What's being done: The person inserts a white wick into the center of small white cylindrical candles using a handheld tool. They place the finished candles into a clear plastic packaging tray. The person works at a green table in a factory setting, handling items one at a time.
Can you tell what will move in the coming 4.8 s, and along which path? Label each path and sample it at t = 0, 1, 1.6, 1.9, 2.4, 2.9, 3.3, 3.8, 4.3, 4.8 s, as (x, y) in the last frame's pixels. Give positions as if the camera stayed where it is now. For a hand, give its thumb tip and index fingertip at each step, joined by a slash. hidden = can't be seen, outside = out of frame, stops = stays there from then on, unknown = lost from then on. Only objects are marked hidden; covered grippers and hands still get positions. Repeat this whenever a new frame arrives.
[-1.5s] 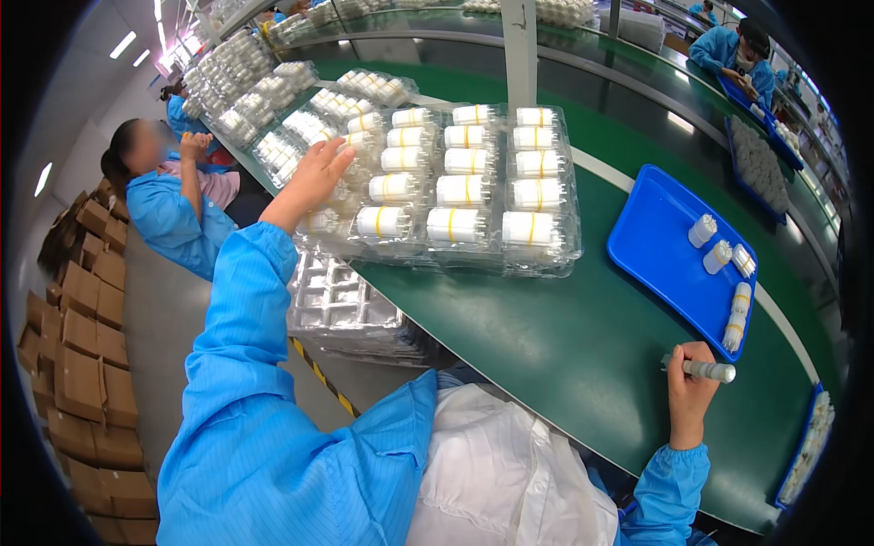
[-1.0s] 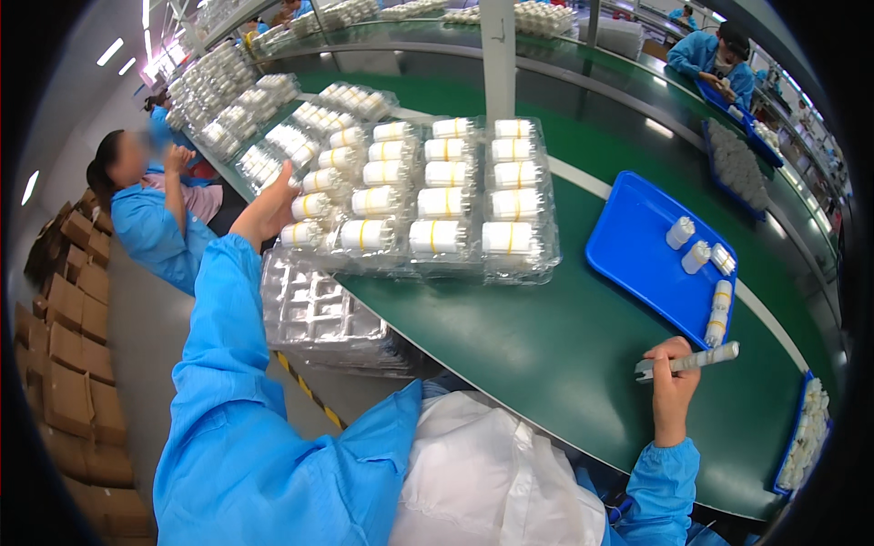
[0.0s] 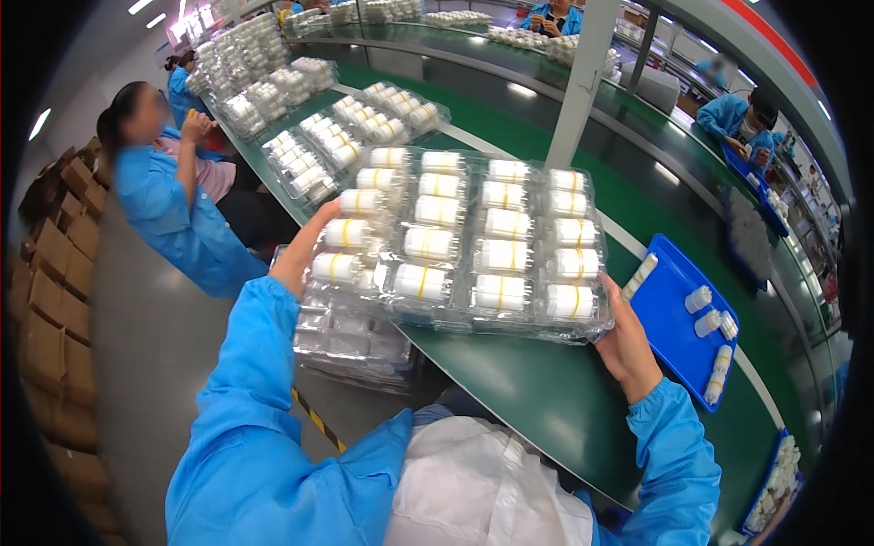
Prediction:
stack of clear trays filled with white candles: (457, 239) (441, 264) (360, 151) (342, 100) (346, 105) (333, 104) stops
tape-wrapped handheld tool: (635, 283) (623, 250) (533, 90) (471, 26) (472, 77) (527, 283) (594, 378) (593, 353) (595, 349) (398, 435)
clear plastic packaging tray: (348, 325) (348, 325) (348, 325) (348, 325) (348, 325) (348, 325) (328, 311) (335, 314) (332, 311) (323, 315)
left hand: (338, 199)/(360, 206) (307, 250)/(330, 241) (220, 172)/(240, 159) (230, 136)/(240, 136) (259, 136)/(271, 136) (322, 303)/(313, 298) (347, 337)/(344, 329) (333, 322)/(332, 318) (329, 324)/(336, 319) (318, 318)/(315, 316)
right hand: (615, 284)/(594, 271) (607, 270)/(597, 266) (515, 103)/(501, 114) (454, 35)/(446, 48) (458, 71)/(456, 82) (497, 283)/(503, 285) (559, 372)/(563, 376) (564, 356)/(562, 361) (565, 356)/(562, 360) (422, 437)/(413, 423)

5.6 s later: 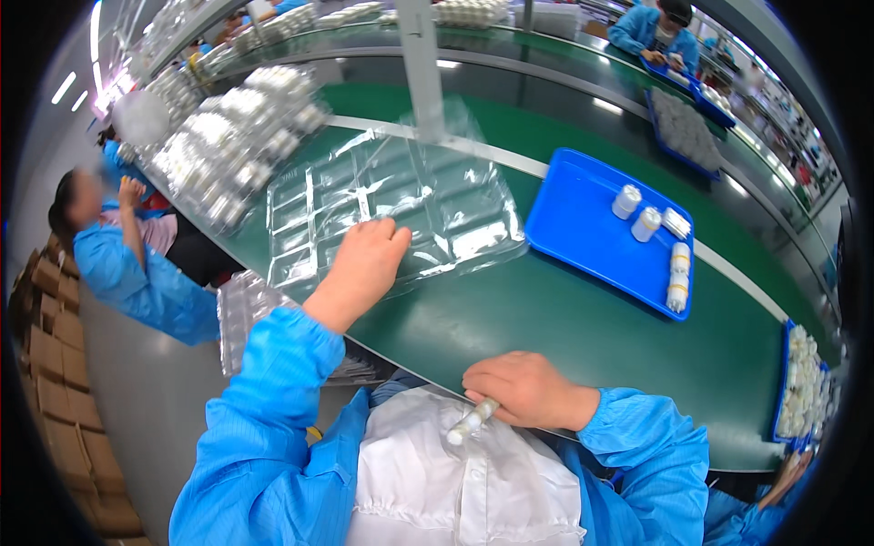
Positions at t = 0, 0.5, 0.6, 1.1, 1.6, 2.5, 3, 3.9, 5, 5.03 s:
tape-wrapped handheld tool: (475, 419) (602, 347) (600, 344) (619, 345) (696, 310) (715, 320) (599, 316) (636, 325) (819, 331) (836, 352)
blue plastic tray: (610, 229) (610, 229) (610, 229) (610, 229) (610, 229) (610, 229) (610, 229) (610, 229) (720, 177) (747, 169)
banded white candle bundle: (676, 222) (676, 222) (676, 222) (676, 222) (676, 222) (623, 205) (541, 278) (549, 283) stops
banded white candle bundle: (646, 224) (646, 224) (646, 224) (651, 238) (601, 315) (592, 318) stops
banded white candle bundle: (677, 292) (677, 292) (677, 292) (677, 292) (677, 292) (699, 306) (674, 313) (618, 327) stops
banded white candle bundle: (680, 258) (680, 258) (680, 258) (680, 258) (680, 258) (680, 258) (680, 258) (644, 339) stops
left hand: (392, 247)/(393, 242) (579, 209)/(585, 177) (637, 219)/(645, 180) (653, 252)/(647, 220) (618, 317)/(632, 275) (620, 217)/(633, 189) (527, 295)/(554, 264) (540, 268)/(536, 222) (539, 323)/(552, 247) (538, 321)/(551, 246)
right hand: (474, 396)/(475, 387) (578, 342)/(589, 341) (577, 339)/(590, 341) (601, 336)/(611, 340) (698, 315)/(702, 295) (697, 322)/(703, 303) (610, 328)/(615, 309) (649, 339)/(651, 318) (780, 322)/(793, 303) (801, 329)/(813, 314)

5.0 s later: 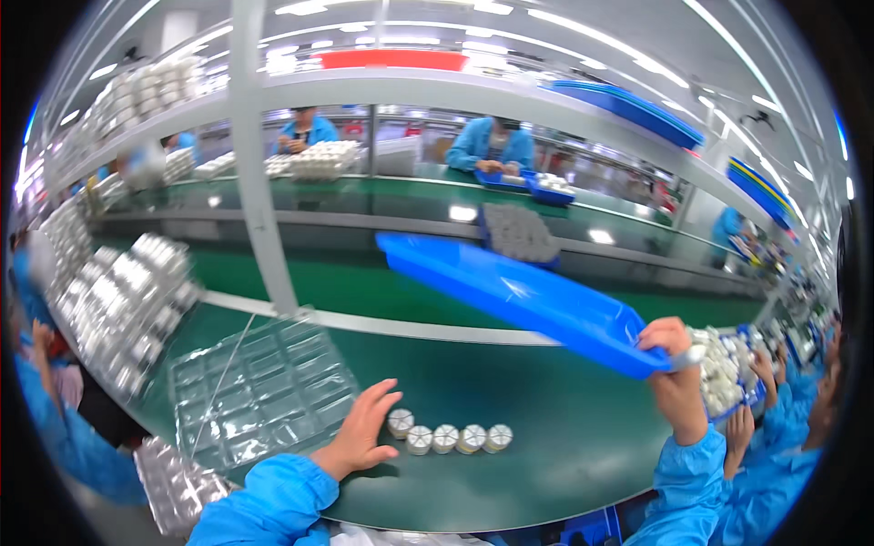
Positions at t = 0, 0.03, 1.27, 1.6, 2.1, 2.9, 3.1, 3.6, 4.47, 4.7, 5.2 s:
tape-wrapped handheld tool: (686, 358) (714, 361) (649, 140) (517, 268) (506, 264) (590, 414) (606, 400) (558, 403) (445, 483) (457, 485) (473, 458)
blue plastic tray: (526, 300) (547, 286) (646, 119) (646, 119) (646, 119) (646, 119) hidden hidden hidden hidden hidden
blue tray full of white candles: (519, 235) (519, 235) (519, 235) (536, 238) (537, 240) (533, 353) (538, 352) (481, 357) (474, 367) stops
banded white candle bundle: (400, 423) (400, 423) (400, 423) (400, 423) (400, 423) (400, 423) (400, 423) (400, 423) (402, 436) (403, 457) (395, 476)
left hand: (408, 455)/(406, 392) (406, 453)/(404, 392) (405, 459)/(408, 403) (410, 458)/(414, 405) (412, 460)/(419, 408) (417, 398)/(422, 372) (460, 366)/(456, 362) (410, 368)/(392, 379) (402, 451)/(414, 422) (403, 473)/(419, 446) (403, 490)/(403, 461)
right hand: (638, 374)/(643, 355) (662, 369)/(669, 351) (647, 157)/(642, 137) (533, 272)/(530, 269) (520, 268)/(520, 269) (596, 424)/(589, 414) (610, 412)/(600, 405) (565, 409)/(556, 406) (416, 487)/(438, 481) (428, 483)/(444, 478) (416, 462)/(424, 463)

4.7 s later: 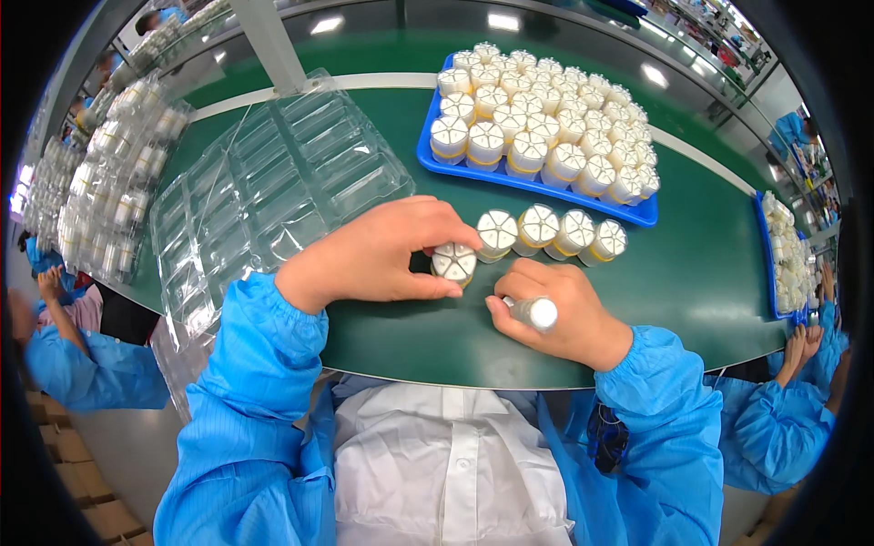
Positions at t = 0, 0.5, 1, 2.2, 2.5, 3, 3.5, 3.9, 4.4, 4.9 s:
tape-wrapped handheld tool: (530, 311) (574, 267) (548, 268) (576, 272) (558, 293) (571, 277) (575, 277) (564, 282) (514, 365) (592, 303)
banded white candle bundle: (453, 265) (442, 302) (446, 304) (452, 307) (455, 309) (456, 310) (454, 308) (457, 305) (358, 174) (367, 180)
left hand: (452, 295)/(476, 247) (452, 323)/(452, 273) (461, 325)/(457, 275) (465, 327)/(462, 275) (463, 325)/(462, 276) (458, 329)/(468, 279) (460, 327)/(461, 272) (466, 326)/(455, 264) (367, 198)/(347, 131) (502, 267)/(513, 208)
right hand: (488, 309)/(510, 301) (477, 273)/(490, 275) (463, 276)/(479, 280) (483, 276)/(499, 281) (471, 288)/(489, 290) (475, 285)/(489, 287) (481, 278)/(495, 283) (481, 279)/(495, 284) (462, 321)/(484, 326) (508, 275)/(517, 280)

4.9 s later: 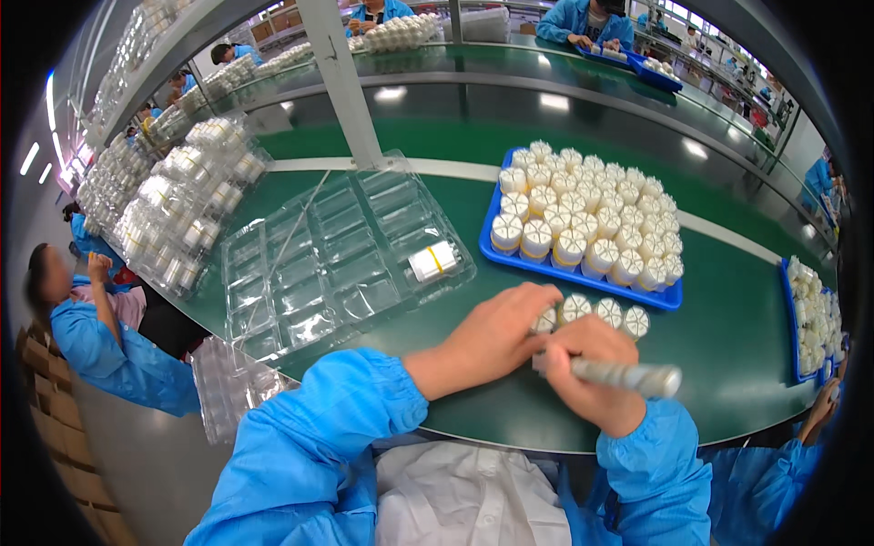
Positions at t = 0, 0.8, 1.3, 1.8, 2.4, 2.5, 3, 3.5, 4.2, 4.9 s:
tape-wrapped handheld tool: (612, 373) (592, 361) (589, 354) (588, 351) (590, 355) (604, 348) (610, 358) (569, 386) (645, 315) (621, 327)
banded white candle bundle: (542, 319) (504, 371) (504, 368) (502, 368) (501, 372) (501, 370) (488, 358) (426, 229) (422, 235) (422, 235)
banded white candle bundle: (575, 310) (575, 310) (575, 310) (575, 310) (575, 310) (575, 310) (575, 310) (575, 310) (526, 340) (520, 350)
left hand: (540, 343)/(554, 294) (508, 389)/(509, 340) (506, 383)/(511, 334) (505, 388)/(508, 331) (500, 388)/(504, 328) (502, 391)/(506, 331) (485, 373)/(486, 318) (422, 231)/(419, 201) (533, 363)/(538, 318) (520, 375)/(530, 325)
right hand: (545, 348)/(552, 353) (520, 354)/(530, 357) (522, 352)/(534, 355) (521, 353)/(532, 354) (521, 354)/(531, 357) (528, 349)/(538, 354) (532, 349)/(542, 351) (514, 366)/(527, 365) (575, 313)/(582, 322) (547, 326)/(559, 333)

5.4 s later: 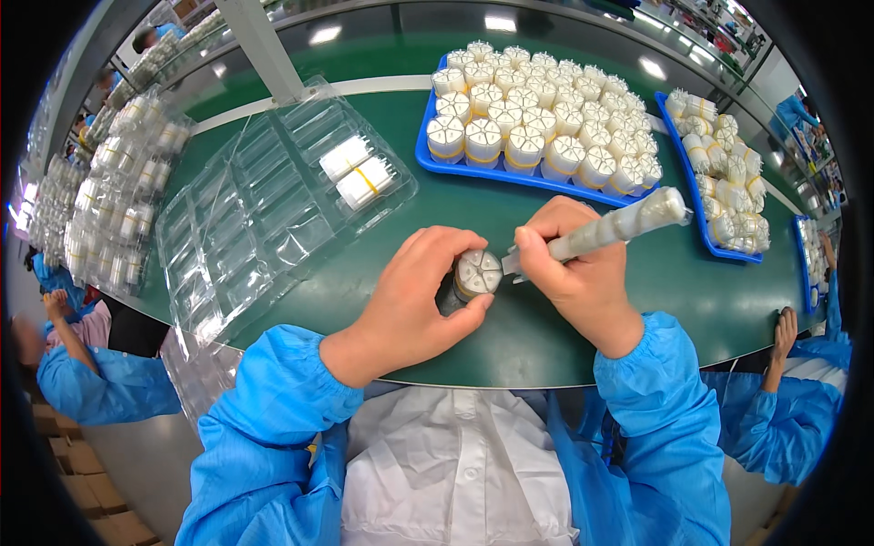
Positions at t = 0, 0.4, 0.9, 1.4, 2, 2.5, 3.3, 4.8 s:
tape-wrapped handheld tool: (598, 233) (588, 232) (591, 233) (595, 242) (601, 269) (506, 382) (595, 232) (583, 238)
banded white candle bundle: (478, 273) (482, 275) (475, 275) (475, 273) (417, 197) (324, 140) stops
banded white candle bundle: (581, 221) (581, 221) (581, 221) (581, 221) (581, 221) (581, 221) (482, 260) (488, 265)
left hand: (479, 299)/(483, 240) (477, 302)/(487, 237) (476, 302)/(481, 232) (475, 301)/(478, 228) (419, 226)/(412, 163) (531, 227)/(533, 177) (486, 295)/(489, 239) (485, 294)/(494, 236)
right hand: (511, 241)/(524, 248) (506, 245)/(519, 250) (507, 243)/(520, 248) (506, 244)/(519, 249) (509, 255)/(523, 260) (466, 328)/(488, 324) (511, 238)/(526, 244) (505, 242)/(521, 251)

